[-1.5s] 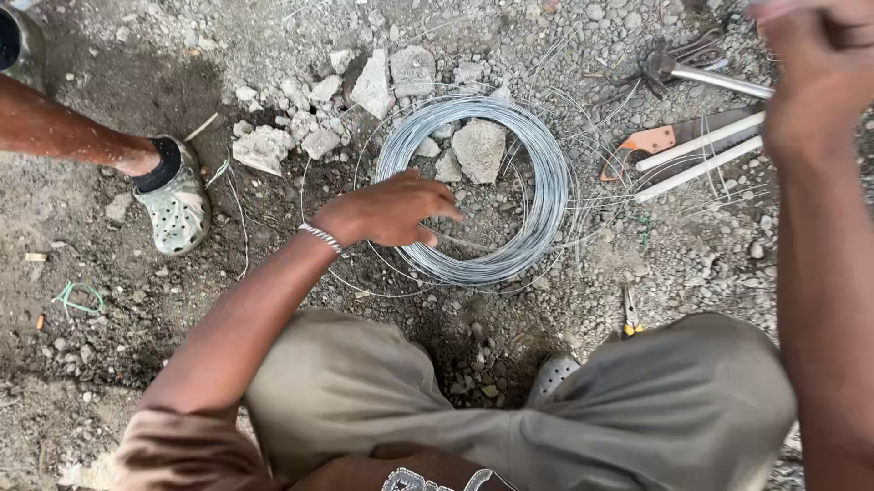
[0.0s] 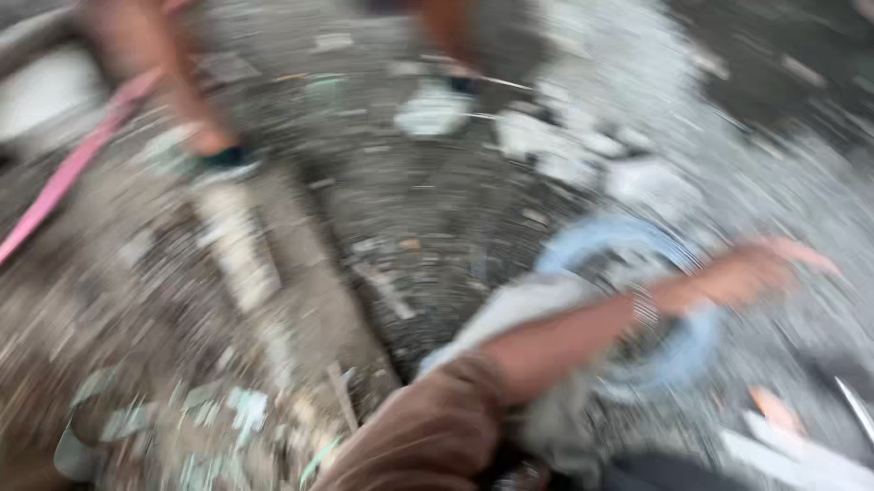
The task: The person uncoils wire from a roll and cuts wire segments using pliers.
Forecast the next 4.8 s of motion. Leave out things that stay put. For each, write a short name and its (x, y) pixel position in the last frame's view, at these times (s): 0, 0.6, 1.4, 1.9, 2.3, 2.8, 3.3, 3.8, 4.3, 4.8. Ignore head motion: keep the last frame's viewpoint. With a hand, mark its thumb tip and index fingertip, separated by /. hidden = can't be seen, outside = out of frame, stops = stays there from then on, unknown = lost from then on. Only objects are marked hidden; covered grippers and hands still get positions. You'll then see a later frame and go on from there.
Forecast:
yellow and black long-nose pliers: hidden (817, 405) (743, 370) (747, 373) (755, 373) outside outside outside (771, 393) (797, 396)
thin silver wire strand: hidden hidden (827, 322) (821, 332) (820, 338) outside outside (820, 390) (714, 254) (731, 351)
left hand: (777, 278)/(789, 279) (813, 280)/(771, 317) (798, 335)/(833, 310) (811, 343)/(836, 319) (820, 349)/(842, 316) (810, 488)/outside (821, 479)/(840, 490) (817, 376)/(827, 374) (731, 182)/(726, 200) (762, 273)/(763, 254)
right hand: outside (779, 419)/(814, 416) (733, 372)/(766, 370) (738, 376)/(768, 370) (747, 378)/(773, 370) outside outside outside (770, 419)/(771, 388) (778, 422)/(809, 391)

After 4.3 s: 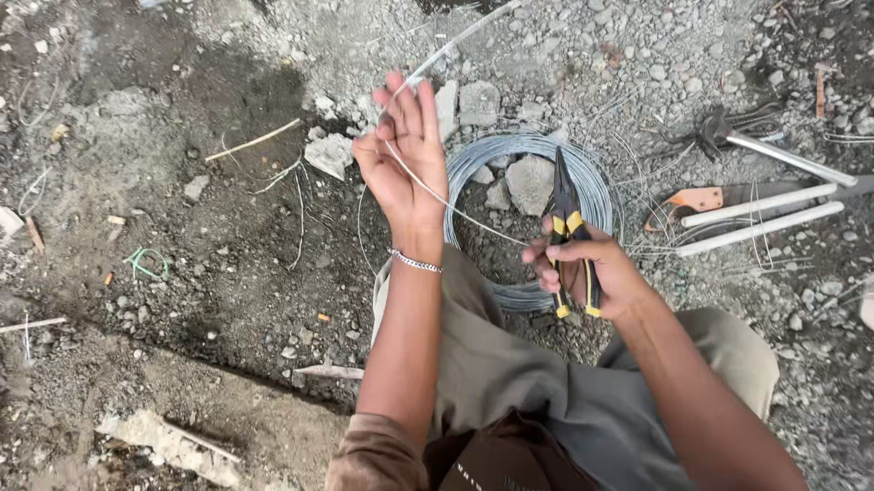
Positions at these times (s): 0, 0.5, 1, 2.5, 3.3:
yellow and black long-nose pliers: (568, 226) (593, 211) (608, 222) (546, 214) (535, 215)
thin silver wire strand: (417, 180) (508, 227) (521, 146) (529, 197) (517, 174)
left hand: (378, 123)/(383, 140) (461, 164)/(447, 152) (510, 161)/(518, 157) (531, 202)/(529, 209) (516, 182)/(515, 184)
right hand: (555, 258)/(546, 232) (574, 249)/(572, 211) (591, 234)/(621, 209) (552, 250)/(550, 213) (543, 257)/(528, 236)

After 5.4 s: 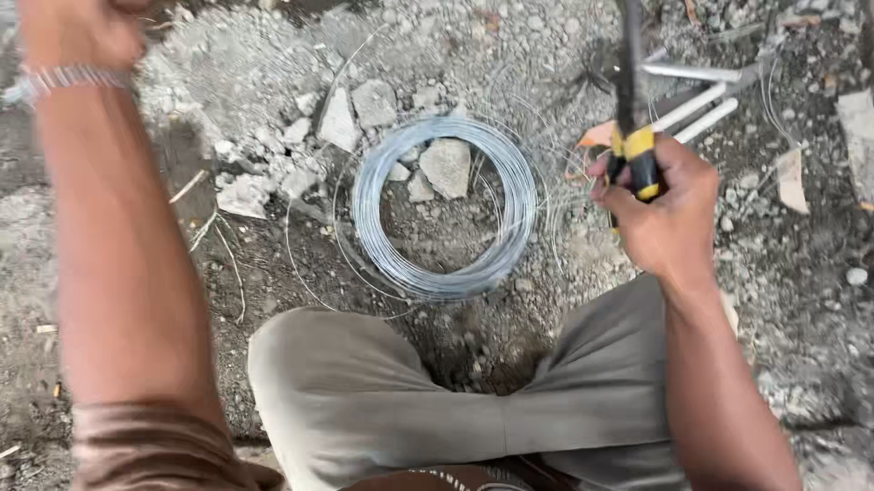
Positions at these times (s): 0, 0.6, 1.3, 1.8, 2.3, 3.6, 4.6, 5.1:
yellow and black long-nose pliers: (634, 134) (488, 222) (494, 221) (497, 220) (544, 181) (495, 243) (557, 191) (489, 188)
thin silver wire strand: hidden (468, 221) (479, 212) (482, 213) (524, 235) (354, 223) (502, 224) (410, 130)
left hand: outside (465, 258)/(469, 235) (476, 263)/(475, 232) (474, 262)/(475, 232) (489, 257)/(492, 254) (343, 163)/(345, 174) (461, 220)/(478, 204) (407, 156)/(419, 150)
right hand: (607, 194)/(601, 180) (466, 234)/(474, 215) (483, 223)/(475, 215) (487, 221)/(477, 213) (542, 178)/(526, 179) (478, 279)/(476, 247) (543, 227)/(539, 210) (500, 246)/(507, 213)

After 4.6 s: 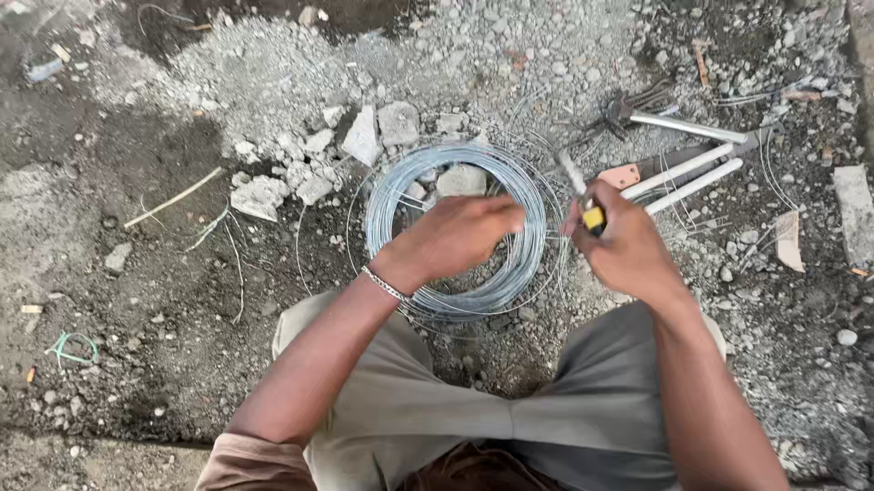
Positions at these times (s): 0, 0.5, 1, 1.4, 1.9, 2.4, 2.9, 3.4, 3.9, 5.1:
yellow and black long-nose pliers: (587, 207) (525, 200) (529, 212) (527, 211) (527, 212) (531, 212) (525, 208) (522, 218) (530, 218) (523, 216)
thin silver wire strand: (535, 232) (466, 139) (473, 146) (506, 186) (506, 189) (514, 194) (506, 191) (489, 173) (485, 175) (491, 170)
left hand: (500, 224)/(516, 211) (461, 162)/(471, 158) (467, 169)/(474, 163) (494, 199)/(497, 194) (491, 201)/(497, 193) (498, 210)/(502, 199) (491, 204)/(497, 193) (473, 187)/(478, 178) (475, 188)/(481, 185) (469, 185)/(473, 184)
right hand: (572, 239)/(570, 223) (529, 253)/(540, 223) (529, 267)/(510, 241) (527, 265)/(528, 252) (530, 266)/(528, 254) (522, 246)/(515, 234) (513, 235)/(513, 235) (518, 260)/(509, 245) (533, 251)/(533, 245) (546, 250)/(539, 235)

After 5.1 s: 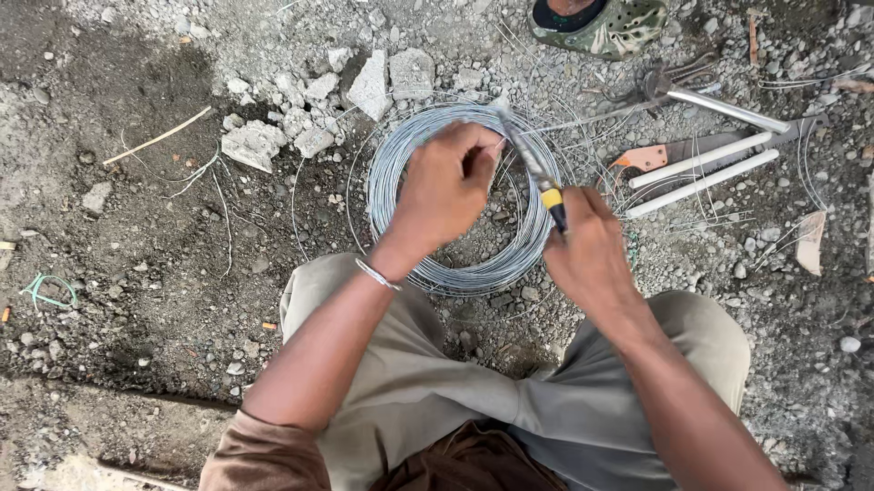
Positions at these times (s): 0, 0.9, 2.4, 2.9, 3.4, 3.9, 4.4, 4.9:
yellow and black long-nose pliers: (545, 187) (531, 181) (586, 170) (551, 207) stops
thin silver wire strand: (519, 134) (445, 78) (524, 183) (544, 180) stops
left hand: (492, 149)/(497, 148) (434, 102)/(444, 63) (523, 220)/(536, 184) (540, 247)/(540, 194) stops
right hand: (567, 226)/(561, 209) (531, 227)/(528, 207) (549, 187)/(567, 149) (538, 205)/(531, 198) (538, 211)/(530, 205) (534, 209)/(525, 200) stops

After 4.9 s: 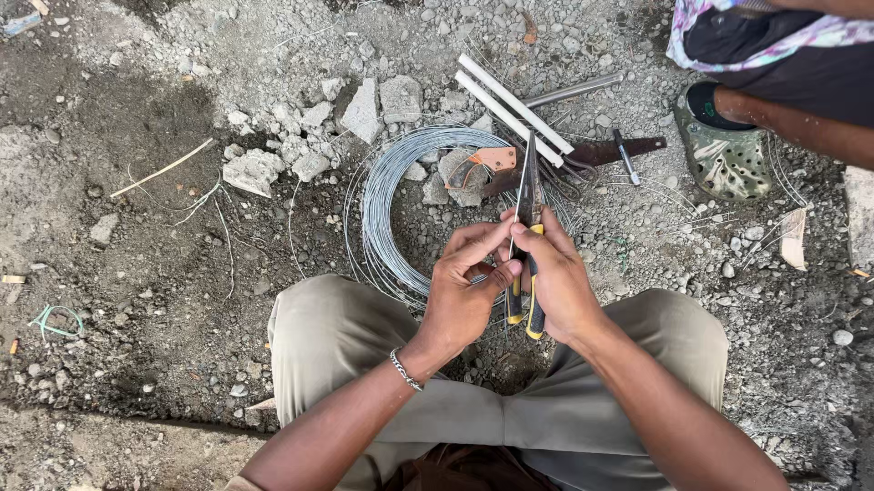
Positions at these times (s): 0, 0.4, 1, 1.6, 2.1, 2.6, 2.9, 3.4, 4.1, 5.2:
yellow and black long-nose pliers: (527, 229) (536, 226) (610, 185) (596, 201) (485, 293) (458, 268) (480, 231) (564, 234) (616, 235) (508, 195)
thin silver wire strand: (518, 207) (528, 204) (591, 231) (538, 228) (356, 238) (348, 273) (448, 200) (515, 237) (473, 168) hidden
left hand: (518, 272)/(515, 219) (527, 276)/(520, 212) (548, 293)/(562, 303) (508, 265)/(517, 263) (328, 174)/(338, 170) (307, 200)/(305, 194) (384, 194)/(377, 164) (474, 250)/(484, 173) (438, 170)/(434, 173) (436, 357)/(429, 361)
right hand: (517, 230)/(505, 217) (528, 228)/(516, 212) (618, 169)/(593, 173) (589, 210)/(586, 187) (458, 323)/(438, 305) (446, 312)/(450, 286) (475, 268)/(478, 236) (576, 255)/(552, 212) (582, 257)/(589, 208) (500, 184)/(504, 183)

